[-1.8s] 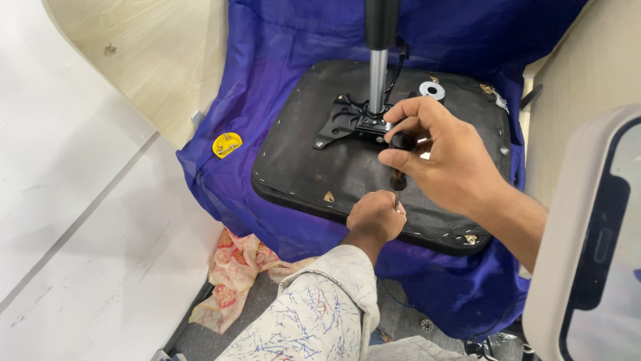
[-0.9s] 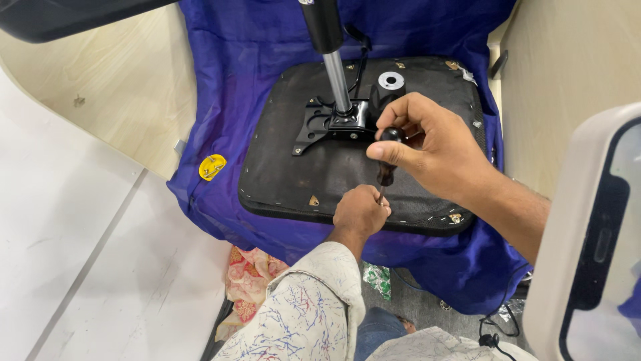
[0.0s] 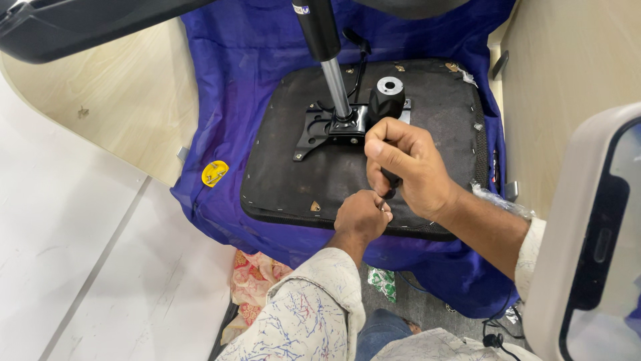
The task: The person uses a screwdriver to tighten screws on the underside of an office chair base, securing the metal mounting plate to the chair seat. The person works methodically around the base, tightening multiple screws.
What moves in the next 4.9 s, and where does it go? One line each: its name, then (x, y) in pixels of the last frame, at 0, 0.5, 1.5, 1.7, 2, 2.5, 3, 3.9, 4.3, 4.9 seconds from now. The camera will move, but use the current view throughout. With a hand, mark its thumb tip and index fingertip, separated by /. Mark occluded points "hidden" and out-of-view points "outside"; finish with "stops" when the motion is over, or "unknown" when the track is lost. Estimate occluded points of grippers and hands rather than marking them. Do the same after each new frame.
black-handled screwdriver: (392, 185) (423, 165) (355, 179) (364, 183) (363, 193) (327, 183) (398, 203) (515, 189) (500, 187) (462, 181)
small silver screw: (382, 208) (335, 233) (221, 222) (213, 174) (222, 174) hidden hidden hidden hidden hidden
left hand: (390, 214)/(386, 215) (348, 228)/(347, 229) (224, 209)/(240, 215) (212, 175)/(228, 185) (213, 166)/(235, 185) (240, 171)/(261, 185) (303, 175)/(310, 190) (455, 217)/(456, 209) (457, 216)/(456, 212) (445, 225)/(441, 219)
right hand: (373, 142)/(372, 155) (436, 102)/(432, 131) (330, 144)/(335, 162) (348, 152)/(348, 166) (351, 164)/(352, 182) (321, 153)/(322, 170) (404, 169)/(396, 182) (555, 126)/(535, 151) (538, 130)/(517, 148) (494, 121)/(474, 132)

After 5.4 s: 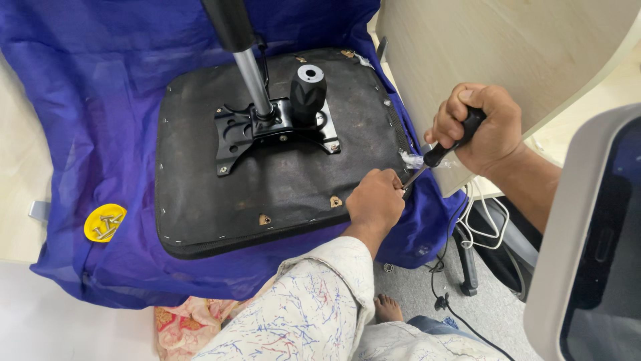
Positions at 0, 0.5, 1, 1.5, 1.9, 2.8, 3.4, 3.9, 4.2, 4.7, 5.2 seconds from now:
black-handled screwdriver: (441, 150) (426, 143) (443, 136) (441, 132) (442, 130) (424, 142) (439, 157) (431, 149) (438, 144) (452, 129) (457, 128)
left hand: (401, 192)/(398, 188) (397, 188)/(399, 184) (410, 184)/(407, 177) (411, 180)/(402, 174) (413, 184)/(401, 178) (412, 187)/(401, 176) (410, 190)/(397, 176) (410, 189)/(395, 176) (412, 184)/(397, 172) (427, 169)/(421, 174) (429, 170)/(420, 170)
right hand: (469, 91)/(463, 109) (415, 114)/(413, 111) (454, 91)/(431, 82) (455, 99)/(425, 93) (442, 81)/(423, 68) (411, 108)/(414, 102) (462, 124)/(455, 95) (433, 119)/(439, 101) (450, 114)/(433, 92) (452, 104)/(443, 86) (451, 95)/(442, 78)

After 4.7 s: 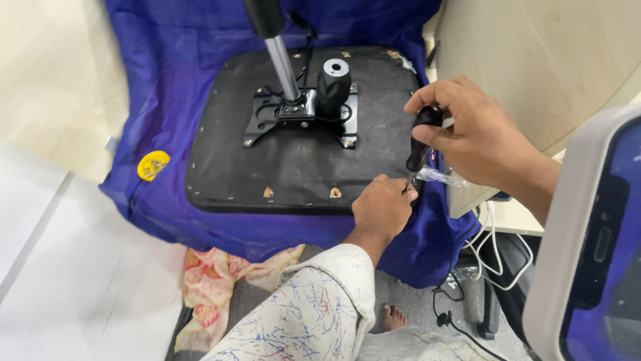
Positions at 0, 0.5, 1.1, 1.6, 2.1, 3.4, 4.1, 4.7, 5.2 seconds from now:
black-handled screwdriver: (418, 154) (426, 155) (423, 159) (404, 159) (405, 166) (421, 158) (433, 155) (420, 166) (409, 167)
small silver screw: hidden hidden hidden hidden hidden (402, 191) (409, 196) (398, 208) (402, 209)
left hand: (413, 193)/(409, 196) (417, 194)/(410, 193) (412, 201)/(403, 199) (400, 202)/(399, 198) (394, 204)/(396, 202) (406, 195)/(405, 189) (408, 204)/(411, 194) (388, 210)/(393, 203) (392, 213)/(399, 205)
right hand: (420, 130)/(416, 112) (422, 121)/(420, 104) (437, 132)/(430, 118) (427, 140)/(421, 124) (425, 142)/(430, 127) (427, 122)/(417, 114) (461, 125)/(447, 113) (450, 140)/(464, 123) (438, 144)/(433, 118)

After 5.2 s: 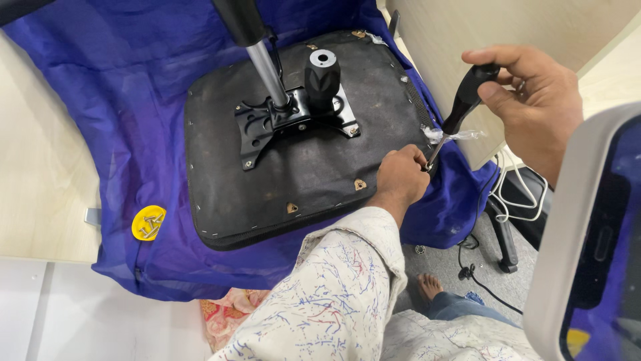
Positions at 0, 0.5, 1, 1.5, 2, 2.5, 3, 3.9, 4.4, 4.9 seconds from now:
black-handled screwdriver: (456, 118) (457, 114) (464, 108) (469, 104) (470, 103) (461, 115) (450, 115) (457, 119) (471, 106) (476, 103)
small silver screw: (427, 167) (425, 165) (425, 153) (419, 151) (427, 154) (427, 157) (426, 158) (424, 161) (429, 155) (424, 151)
left hand: (419, 174)/(422, 165) (424, 170)/(421, 161) (430, 159)/(427, 151) (425, 159)/(426, 149) (429, 160)/(429, 150) (430, 162)/(427, 154) (431, 163)/(421, 158) (426, 168)/(416, 159) (437, 161)/(424, 157) (433, 157)/(427, 149)
right hand: (480, 88)/(472, 62) (471, 84)/(482, 73) (472, 80)/(471, 71) (471, 72)/(465, 59) (471, 82)/(472, 57) (465, 90)/(460, 73) (474, 83)/(460, 72) (472, 85)/(480, 71) (475, 69)/(483, 48) (476, 70)/(477, 58)

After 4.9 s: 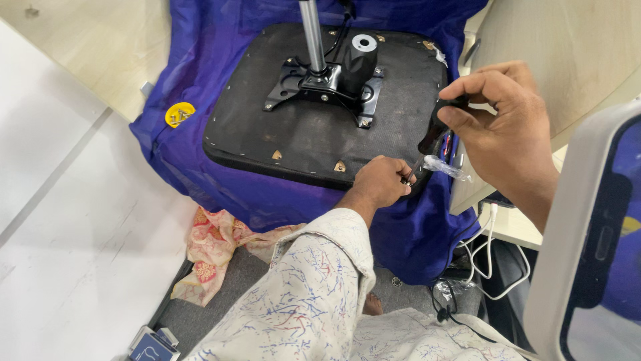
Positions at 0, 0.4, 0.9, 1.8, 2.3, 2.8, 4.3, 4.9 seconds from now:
right hand: (443, 109)/(445, 97) (435, 120)/(444, 101) (460, 110)/(447, 98) (454, 103)/(455, 81) (452, 99)/(440, 88) (444, 106)/(439, 91) (446, 114)/(442, 99) (447, 101)/(451, 79)

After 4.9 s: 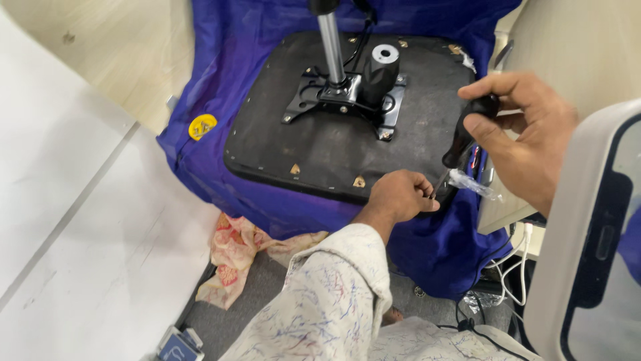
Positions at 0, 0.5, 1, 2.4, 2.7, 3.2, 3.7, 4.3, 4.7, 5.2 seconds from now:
left hand: (437, 208)/(427, 200) (437, 210)/(424, 201) (438, 211)/(423, 202) (426, 203)/(431, 191) (426, 199)/(431, 186) (435, 200)/(430, 193) stops
right hand: (464, 117)/(469, 94) (478, 121)/(487, 111) (473, 131)/(470, 108) (498, 129)/(482, 117) (487, 126)/(479, 106) (480, 121)/(480, 104) (486, 119)/(488, 102) (479, 117)/(485, 106) (478, 118)/(473, 99) (476, 114)/(479, 92)

